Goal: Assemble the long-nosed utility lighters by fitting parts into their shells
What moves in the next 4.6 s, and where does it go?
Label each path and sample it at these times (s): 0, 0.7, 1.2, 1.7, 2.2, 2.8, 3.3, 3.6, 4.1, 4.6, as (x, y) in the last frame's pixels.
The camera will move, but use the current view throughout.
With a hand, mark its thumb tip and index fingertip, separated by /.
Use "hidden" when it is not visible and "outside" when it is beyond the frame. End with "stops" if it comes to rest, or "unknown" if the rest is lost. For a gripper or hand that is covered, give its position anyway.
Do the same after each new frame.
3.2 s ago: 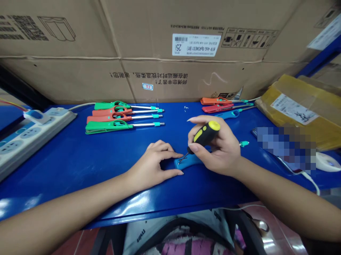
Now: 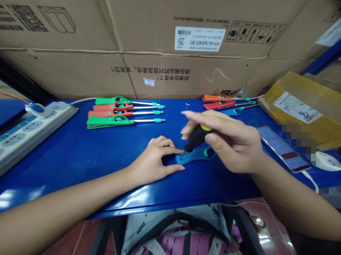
black and yellow screwdriver: (195, 139) (194, 137) (195, 135) (190, 136) (195, 138) (190, 136) (191, 138) (193, 137) (192, 138) (200, 108)
blue utility lighter: (201, 153) (202, 153) (200, 154) (202, 153) (200, 155) (201, 154) (200, 155) (199, 154) (195, 154) (190, 163)
left hand: (185, 169)/(185, 155) (185, 169)/(185, 154) (185, 170)/(185, 154) (185, 169)/(184, 155) (185, 169)/(185, 154) (185, 169)/(184, 155) (185, 168)/(183, 156) (184, 167)/(183, 155) (180, 164)/(180, 153) (164, 167)/(171, 153)
right hand: (202, 141)/(184, 116) (201, 141)/(184, 115) (194, 143)/(186, 114) (197, 140)/(180, 116) (195, 144)/(186, 121) (195, 142)/(183, 118) (196, 144)/(188, 125) (195, 144)/(200, 115) (193, 146)/(188, 118) (207, 111)/(203, 98)

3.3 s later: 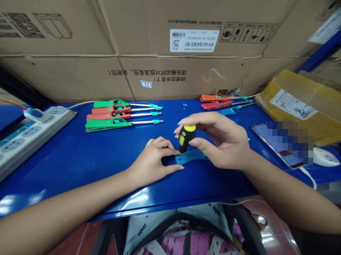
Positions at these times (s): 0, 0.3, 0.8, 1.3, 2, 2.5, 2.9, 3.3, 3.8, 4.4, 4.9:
black and yellow screwdriver: (185, 138) (187, 137) (186, 138) (196, 109) (193, 119) stops
blue utility lighter: (198, 154) (197, 154) (194, 154) (188, 163) (167, 127) (166, 128) (172, 139) (172, 142) (173, 144) (174, 145) (170, 152)
left hand: (183, 168)/(182, 156) (183, 167)/(182, 155) (178, 164)/(178, 154) (163, 168)/(169, 153) (155, 135)/(157, 129) (148, 128)/(143, 142) (163, 138)/(152, 158) (164, 138)/(161, 156) (166, 140)/(155, 161) (167, 157)/(168, 155) (164, 162)/(162, 158)
right hand: (191, 144)/(183, 126) (190, 144)/(193, 116) (189, 146)/(183, 119) (203, 111)/(199, 99) (205, 119)/(201, 121) (204, 129)/(202, 130) (186, 144)/(187, 146) (186, 145)/(186, 146) (187, 148)/(189, 151) (184, 146)/(182, 146) (181, 151)/(180, 149)

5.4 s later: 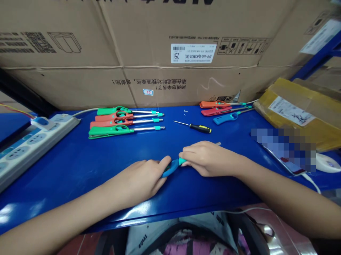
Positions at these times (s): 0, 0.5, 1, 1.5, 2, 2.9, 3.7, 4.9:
blue utility lighter: (174, 165) (174, 165) (173, 167) (175, 141) (210, 121) (225, 117) (237, 122) (237, 122)
red lighter shell cover half: (216, 110) (216, 110) (216, 110) (216, 110) (216, 110) (219, 107) (210, 99) (171, 148)
red lighter shell base half: hidden hidden hidden hidden hidden hidden (211, 103) (176, 158)
lighter inner mechanism with metal nozzle: hidden hidden hidden hidden hidden hidden (230, 99) (189, 154)
left hand: (164, 175)/(166, 171) (165, 176)/(166, 172) (164, 177)/(166, 172) (169, 150)/(162, 154) (172, 153)/(176, 146) (215, 114)/(213, 109) (202, 110)/(199, 105) (167, 158)/(170, 146)
right hand: (183, 163)/(184, 163) (184, 164)/(188, 164) (182, 164)/(186, 166) (187, 143)/(179, 133) (215, 124)/(208, 120) (220, 117)/(218, 112) (224, 107)/(227, 94) (189, 160)/(191, 153)

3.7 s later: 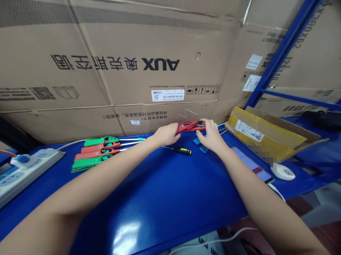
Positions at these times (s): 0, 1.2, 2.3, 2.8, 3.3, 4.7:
red lighter shell cover half: (186, 127) (153, 174) (153, 167) stops
red lighter shell base half: (187, 130) (157, 183) (154, 185) (157, 186) (155, 191) (155, 191)
lighter inner mechanism with metal nozzle: (201, 126) (171, 178) (165, 181) (166, 181) (165, 173) (165, 172)
left hand: (181, 136)/(179, 131) (150, 184)/(153, 171) (149, 191)/(151, 183) (151, 191)/(149, 190) (148, 179)/(150, 177) (141, 169)/(142, 168)
right hand: (198, 132)/(199, 122) (171, 184)/(173, 176) (167, 185)/(166, 178) (173, 177)/(174, 178) (172, 172)/(171, 172) (168, 170)/(172, 170)

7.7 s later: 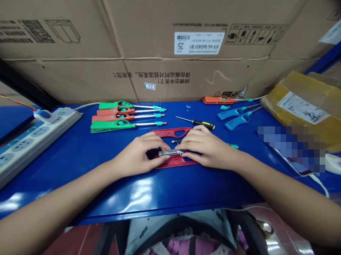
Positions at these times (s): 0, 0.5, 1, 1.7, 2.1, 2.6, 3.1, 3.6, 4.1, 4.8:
red lighter shell base half: (177, 162) (177, 162) (174, 163) (174, 160) (176, 160) (179, 159) (180, 156) stops
lighter inner mechanism with metal nozzle: (180, 152) (180, 155) (178, 162) (180, 161) (181, 157) (185, 155) (190, 152) stops
left hand: (168, 157)/(173, 153) (169, 160)/(174, 157) (164, 172)/(170, 158) (168, 162)/(173, 154) (169, 163)/(174, 161) (167, 164)/(170, 164) (166, 163)/(171, 162) stops
right hand: (183, 155)/(177, 153) (179, 163)/(175, 154) (176, 165)/(173, 162) (178, 167)/(174, 156) (180, 156)/(183, 155) (189, 144)/(187, 142) (204, 151)/(203, 153) (202, 150)/(202, 150) (202, 152)/(202, 152) (199, 158)/(203, 152)

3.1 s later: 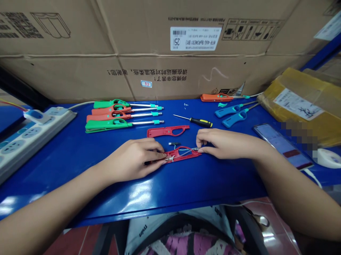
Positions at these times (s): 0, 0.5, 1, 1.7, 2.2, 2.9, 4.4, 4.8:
red lighter shell base half: (177, 154) (177, 154) (177, 154) (177, 154) (177, 154) (175, 152) (169, 148) (174, 149)
lighter inner mechanism with metal nozzle: (188, 150) (188, 148) (188, 149) (188, 149) (187, 145) (187, 148) (180, 145) (181, 145)
left hand: (164, 162)/(169, 160) (164, 162)/(169, 160) (165, 162)/(170, 159) (165, 162)/(170, 159) (165, 162)/(171, 160) (161, 159)/(167, 157) (157, 153)/(162, 153) (165, 155)/(169, 152)
right hand: (202, 149)/(201, 151) (200, 148)/(200, 148) (200, 150)/(200, 150) (197, 156)/(201, 150) (196, 145)/(197, 148) (199, 151)/(196, 148) (193, 142)/(191, 147) (183, 145)/(178, 142)

